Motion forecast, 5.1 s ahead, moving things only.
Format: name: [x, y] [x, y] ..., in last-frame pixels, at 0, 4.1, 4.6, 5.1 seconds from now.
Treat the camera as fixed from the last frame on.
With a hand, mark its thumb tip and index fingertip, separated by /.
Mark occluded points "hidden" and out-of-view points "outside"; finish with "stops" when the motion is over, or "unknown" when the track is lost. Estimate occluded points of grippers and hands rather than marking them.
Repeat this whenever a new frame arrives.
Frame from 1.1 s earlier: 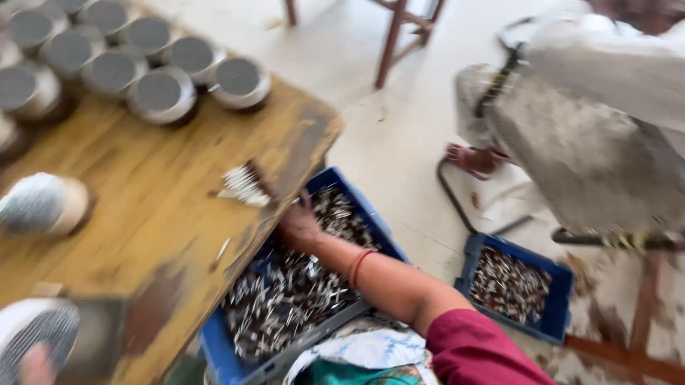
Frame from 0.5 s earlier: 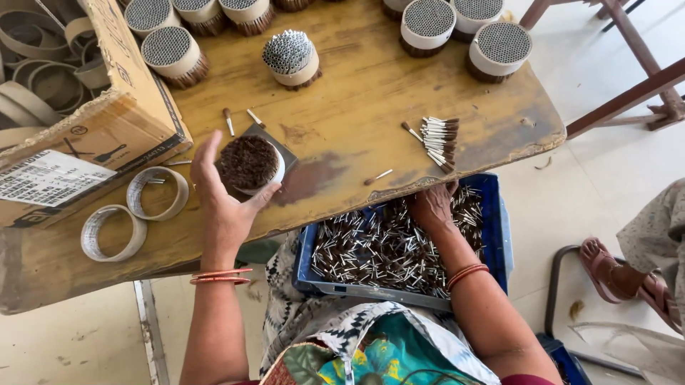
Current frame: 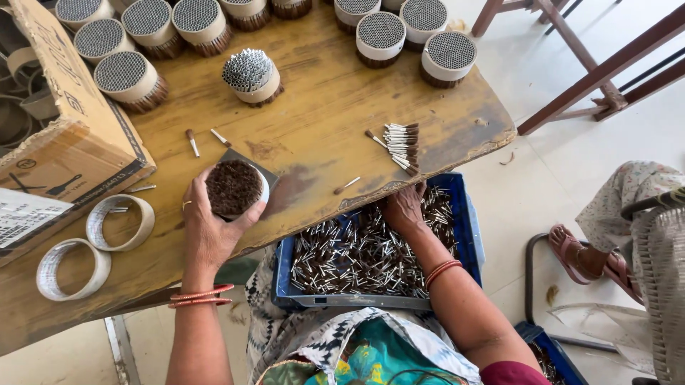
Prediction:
brown brush bundle in a white ring: [237, 189] [258, 206] [201, 182] [241, 189]
left hand: [261, 203]/[214, 166] [298, 219]/[271, 178] [255, 203]/[190, 167] [265, 205]/[200, 167]

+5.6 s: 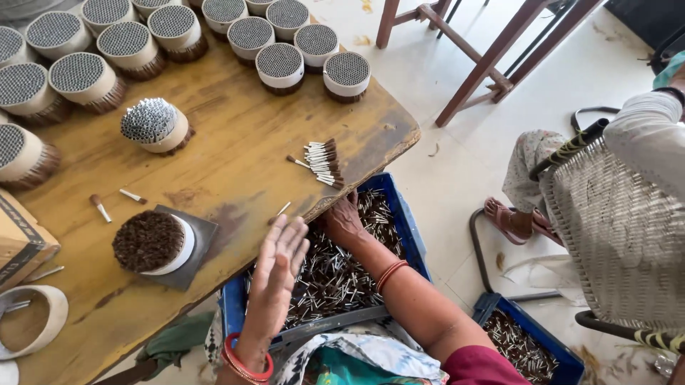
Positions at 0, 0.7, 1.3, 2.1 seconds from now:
small brush head with a silver ferrule: [280, 212] [286, 208] [318, 142] [329, 138]
left hand: [273, 260]/[273, 214] [284, 211]/[277, 181] [321, 143]/[325, 125] [297, 158]/[296, 142]

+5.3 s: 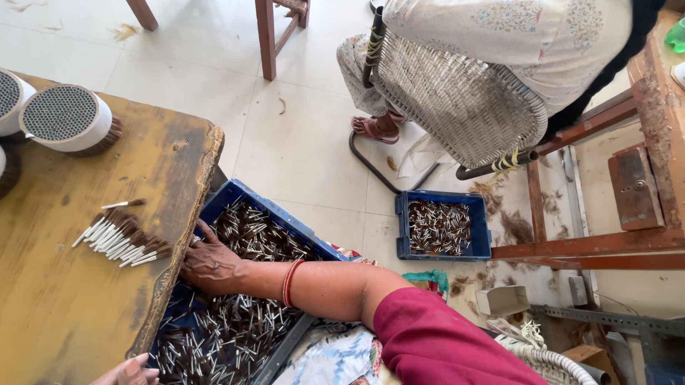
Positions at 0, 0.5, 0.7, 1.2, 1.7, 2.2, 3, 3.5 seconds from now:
right hand: [186, 270]/[166, 256] [187, 273]/[166, 262] [191, 273]/[168, 260] [206, 261]/[183, 244] [198, 275]/[175, 251] [196, 275]/[178, 252] [200, 269]/[182, 248] [217, 246]/[195, 233]

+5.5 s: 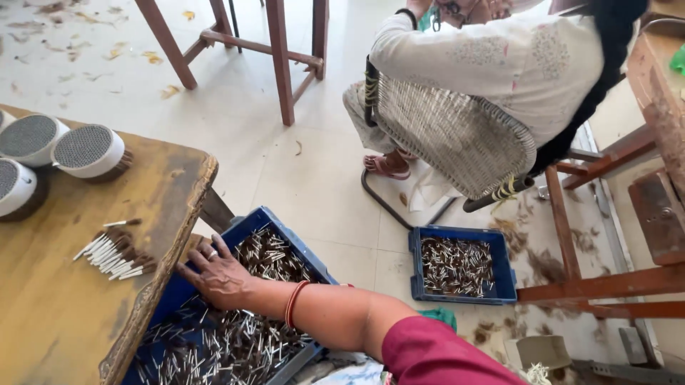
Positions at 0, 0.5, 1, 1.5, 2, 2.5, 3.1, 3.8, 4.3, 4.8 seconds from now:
blue plastic crate of brush heads: [230, 315] [236, 307] [225, 352] [226, 331] stops
right hand: [199, 278]/[175, 258] [202, 279]/[179, 259] [203, 292]/[171, 273] [200, 294]/[174, 262] [201, 293]/[173, 259] [198, 295]/[170, 261] [201, 290]/[172, 259] stops

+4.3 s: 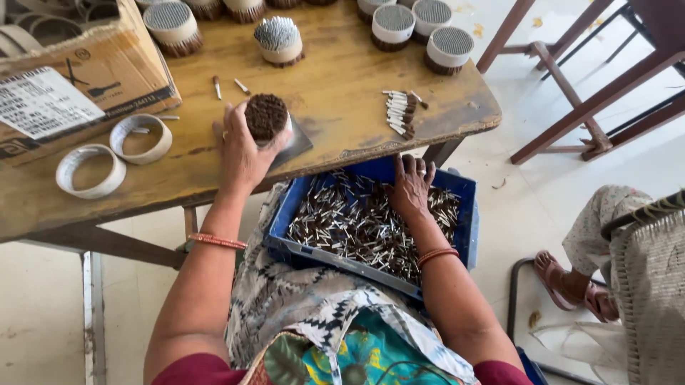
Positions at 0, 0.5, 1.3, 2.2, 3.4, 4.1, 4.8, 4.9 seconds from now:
brown brush bundle in a white ring: [268, 120] [265, 109] [267, 123] hidden outside stops
left hand: [286, 135]/[242, 100] [287, 125]/[241, 85] [290, 139]/[244, 99] [369, 106]/[385, 59] [368, 85]/[378, 68] [63, 149]/[44, 136] [74, 75]/[64, 56] [70, 73]/[63, 61]
right hand: [385, 183]/[398, 148] [386, 183]/[400, 149] [385, 185]/[399, 151] [382, 186]/[398, 151] [383, 186]/[397, 158] [386, 190]/[398, 162] [426, 184]/[414, 175] [439, 177]/[415, 169]

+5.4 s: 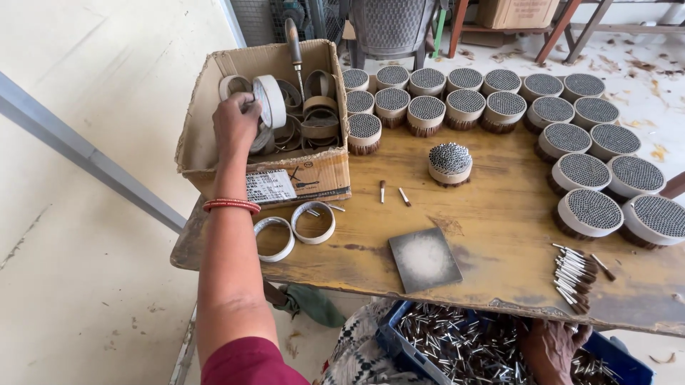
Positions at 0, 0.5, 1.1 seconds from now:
whitish cardboard ring: [268, 102] [229, 99] [261, 106]
left hand: [257, 105]/[253, 100] [241, 87]/[246, 92] [244, 105]/[250, 80]
right hand: [561, 324]/[562, 304] [529, 328]/[543, 300] [531, 330]/[544, 302]

